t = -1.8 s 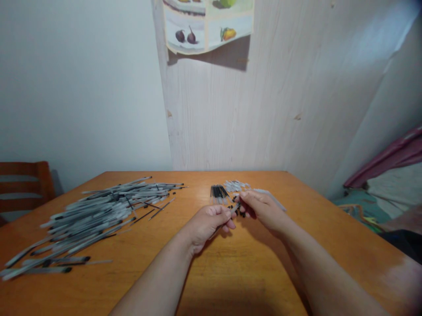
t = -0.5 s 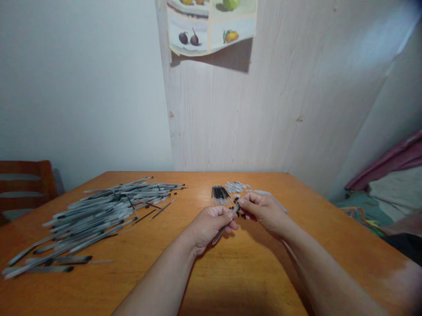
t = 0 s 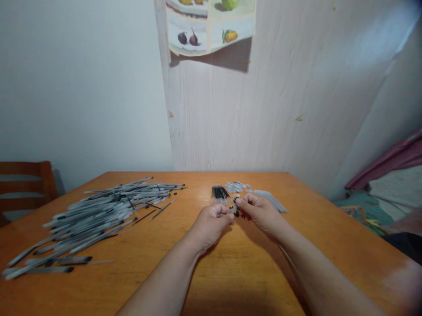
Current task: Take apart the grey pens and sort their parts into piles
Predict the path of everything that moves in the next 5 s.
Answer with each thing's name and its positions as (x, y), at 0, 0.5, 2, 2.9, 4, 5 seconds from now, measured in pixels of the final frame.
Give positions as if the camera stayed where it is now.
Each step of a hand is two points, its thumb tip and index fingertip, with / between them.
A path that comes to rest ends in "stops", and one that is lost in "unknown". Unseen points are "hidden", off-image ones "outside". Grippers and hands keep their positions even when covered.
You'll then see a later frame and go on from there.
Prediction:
grey pen: (231, 213) (225, 229) (228, 228) (210, 211) stops
left hand: (235, 217)/(233, 219) (238, 216)/(233, 219) (238, 213)/(237, 217) (212, 200)/(212, 203) stops
right hand: (235, 199)/(242, 210) (236, 198)/(241, 210) (235, 197)/(237, 208) (249, 194)/(251, 200) (239, 194)/(241, 192) (239, 192)/(241, 195)

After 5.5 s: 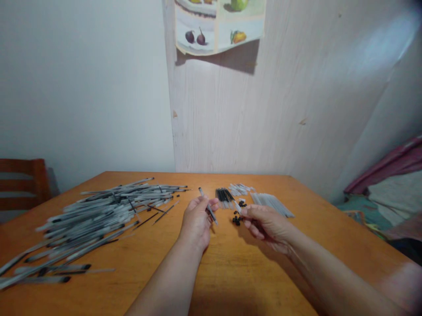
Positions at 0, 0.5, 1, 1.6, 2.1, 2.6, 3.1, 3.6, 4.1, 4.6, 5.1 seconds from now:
grey pen: (209, 206) (204, 205) (204, 206) (206, 207) (207, 207) (212, 206) (216, 204) (217, 204) (217, 206) (217, 204) (222, 204)
clear pen cap: (238, 208) (224, 224) (223, 225) (222, 224) (223, 223) (227, 219) (233, 217) (234, 216) (235, 215) (239, 212) (242, 208)
left hand: (208, 196)/(207, 198) (203, 195)/(201, 196) (203, 195)/(202, 197) (205, 196)/(204, 198) (206, 197)/(207, 198) (213, 195)/(214, 200) (218, 195)/(219, 204) (220, 196)/(220, 206) (220, 197)/(220, 207) (220, 196)/(221, 206) (216, 198)/(211, 200)
right hand: (241, 212)/(246, 219) (229, 229)/(232, 237) (226, 230)/(230, 238) (226, 229)/(229, 237) (226, 227)/(226, 233) (227, 222)/(230, 227) (233, 217)/(236, 222) stops

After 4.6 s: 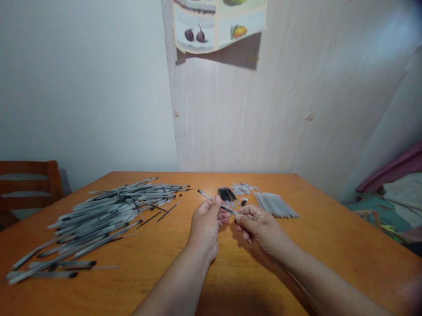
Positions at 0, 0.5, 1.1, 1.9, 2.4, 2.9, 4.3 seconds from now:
grey pen: (218, 204) (222, 204) (236, 208) (230, 198) (248, 187) (292, 182) (292, 188)
clear pen cap: (239, 212) (243, 208) (242, 196) (230, 179) (246, 168) (284, 170) (285, 181)
left hand: (220, 196)/(222, 206) (216, 197)/(212, 199) (237, 213)/(237, 218) (233, 208)/(234, 205) (235, 207)/(235, 206) (238, 210)/(239, 215) (240, 211)/(241, 217)

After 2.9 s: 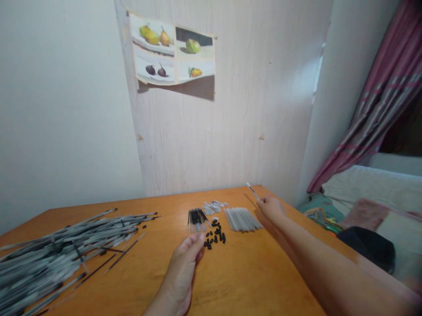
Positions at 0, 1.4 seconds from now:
clear pen cap: (249, 185) (252, 194)

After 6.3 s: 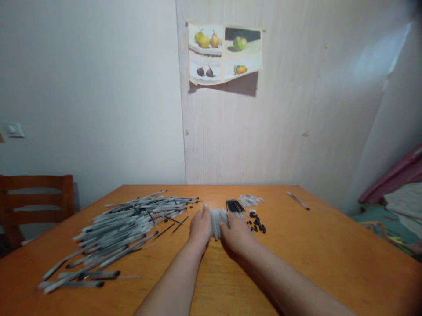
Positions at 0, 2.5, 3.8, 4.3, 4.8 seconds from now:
left hand: (206, 205)/(212, 217) (188, 200)/(194, 201) (179, 196)/(185, 201) (195, 199)/(196, 196) (201, 202)/(201, 201)
right hand: (222, 223)/(225, 223) (237, 226)/(233, 220) (240, 224)/(235, 223) stops

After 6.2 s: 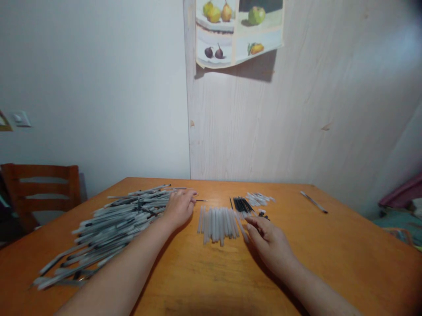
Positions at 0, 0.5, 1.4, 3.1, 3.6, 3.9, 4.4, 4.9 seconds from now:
heap of grey pens: (119, 226) (120, 223) (120, 225) (127, 227) stops
left hand: (190, 202)/(197, 195) (192, 213)/(198, 209) (184, 203)/(185, 196) (199, 189)/(202, 212) (201, 195)/(196, 201) (187, 200)/(184, 200) (225, 208)/(222, 204) (228, 208)/(226, 205)

